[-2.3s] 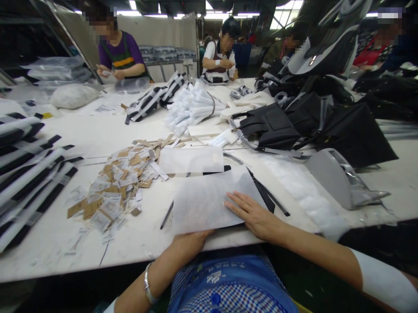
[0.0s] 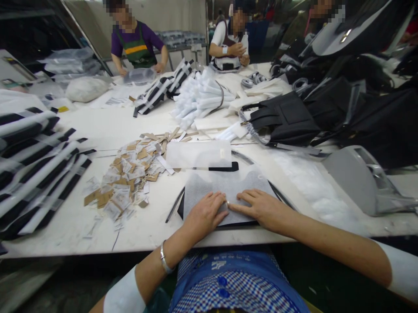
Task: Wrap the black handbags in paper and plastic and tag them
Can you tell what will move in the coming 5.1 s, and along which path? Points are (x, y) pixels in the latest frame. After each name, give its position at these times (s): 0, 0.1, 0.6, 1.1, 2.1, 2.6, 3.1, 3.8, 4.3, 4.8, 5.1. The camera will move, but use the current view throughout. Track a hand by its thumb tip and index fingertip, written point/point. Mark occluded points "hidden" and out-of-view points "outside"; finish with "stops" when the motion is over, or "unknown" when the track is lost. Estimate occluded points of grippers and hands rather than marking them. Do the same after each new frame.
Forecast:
black handbag with gold clasp: (227, 198) (227, 198) (227, 198) (227, 198) (224, 184) (225, 189) (226, 191) (226, 185) (225, 186) (225, 185) (225, 182)
large white wrapping paper sheet: (225, 197) (225, 197) (225, 197) (226, 197) (226, 182) (226, 185) (227, 188) (224, 192) (224, 191) (223, 189) (223, 184)
left hand: (228, 213)/(228, 198) (227, 213)/(227, 198) (227, 213)/(227, 202) (223, 221)/(226, 199) (216, 181)/(213, 177) (216, 178)/(212, 175) (216, 181)/(207, 186) (203, 178)/(216, 177) (203, 176)/(210, 180) (199, 178)/(201, 182) (206, 171)/(211, 174)
right hand: (249, 209)/(228, 206) (250, 210)/(228, 206) (250, 211)/(231, 205) (248, 211)/(232, 198) (243, 182)/(236, 176) (236, 176)/(233, 172) (238, 178)/(236, 180) (244, 184)/(239, 181) unknown

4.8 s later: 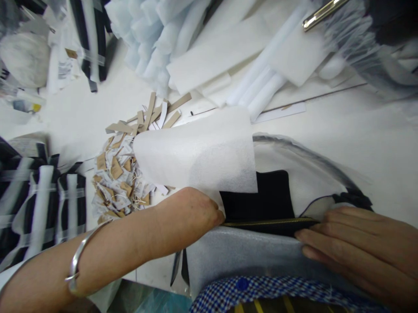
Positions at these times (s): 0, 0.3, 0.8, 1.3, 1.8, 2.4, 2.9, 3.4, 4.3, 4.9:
black handbag with gold clasp: (260, 241) (259, 242) (260, 245) (265, 248) (274, 276) (278, 308) outside outside (280, 310) outside
large white wrapping paper sheet: (256, 254) (254, 254) (265, 257) (270, 258) (285, 293) outside outside stops
small white wrapping paper sheet: (197, 152) (197, 152) (197, 152) (197, 152) (197, 152) (181, 206) (177, 300) stops
left hand: (204, 215)/(209, 226) (214, 210)/(226, 214) (232, 237)/(230, 218) (240, 235)/(249, 219) (277, 306)/(288, 271) outside/(288, 280) outside/(287, 298) outside outside/(283, 305) outside/(281, 288)
right hand: (310, 249)/(295, 240) (308, 240)/(294, 229) (311, 227)/(290, 213) (294, 213)/(280, 202) (294, 218)/(284, 211) (272, 244)/(251, 233) (308, 290)/(264, 295) (303, 287)/(264, 291) (272, 290)/(255, 265) outside/(270, 292)

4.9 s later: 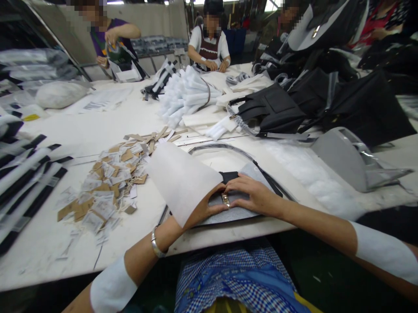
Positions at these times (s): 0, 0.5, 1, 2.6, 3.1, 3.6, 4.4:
right hand: (231, 203)/(224, 193) (228, 194)/(221, 205) (226, 195)/(223, 202) (251, 208)/(250, 216) (321, 255)/(331, 259) (251, 216)/(236, 204) (207, 166)/(193, 164)

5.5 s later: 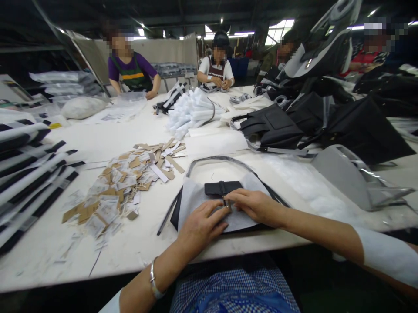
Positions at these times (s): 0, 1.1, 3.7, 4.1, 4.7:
small white wrapping paper sheet: (216, 143) (216, 143) (222, 113) (223, 123) (223, 123)
flat white foam pad: hidden hidden hidden (232, 137) (211, 203)
right hand: (237, 205)/(223, 200) (231, 208)/(222, 209) (234, 141)/(228, 139) (244, 125)/(241, 120) (237, 208)/(220, 200)

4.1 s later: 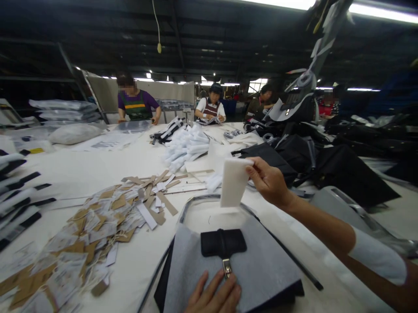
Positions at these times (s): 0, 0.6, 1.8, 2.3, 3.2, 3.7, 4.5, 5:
flat white foam pad: (234, 181) (212, 269) (230, 280) (235, 281) (234, 273) (235, 271) (232, 270) (233, 267)
long white foam stick: hidden hidden hidden hidden (222, 179) (238, 163) (217, 214) (237, 190)
right hand: (246, 170)/(242, 164) (246, 277)/(224, 265) (250, 302)/(232, 280) (251, 253)/(243, 254) (233, 185)/(226, 181) (239, 165)/(240, 155) (246, 216)/(242, 211) (275, 211)/(267, 199)

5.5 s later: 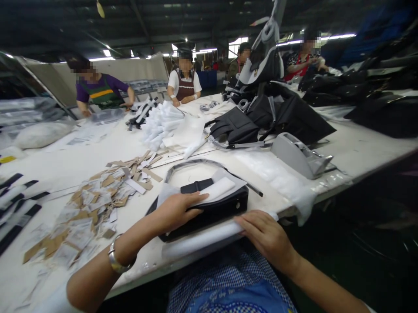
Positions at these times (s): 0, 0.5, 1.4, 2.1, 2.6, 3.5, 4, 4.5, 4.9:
black handbag with gold clasp: (202, 206) (203, 205) (203, 205) (205, 204) (208, 204) (211, 202) (211, 203) (202, 204) (206, 205)
long white foam stick: (212, 235) (240, 250) hidden hidden hidden hidden hidden hidden hidden
right hand: (245, 229)/(233, 217) (279, 248)/(271, 246) (233, 210)/(244, 210) (298, 252)/(277, 240) (197, 247)/(189, 242) (173, 234)/(166, 229) (182, 245)/(178, 248) (293, 231)/(290, 232) (252, 181)/(253, 175)

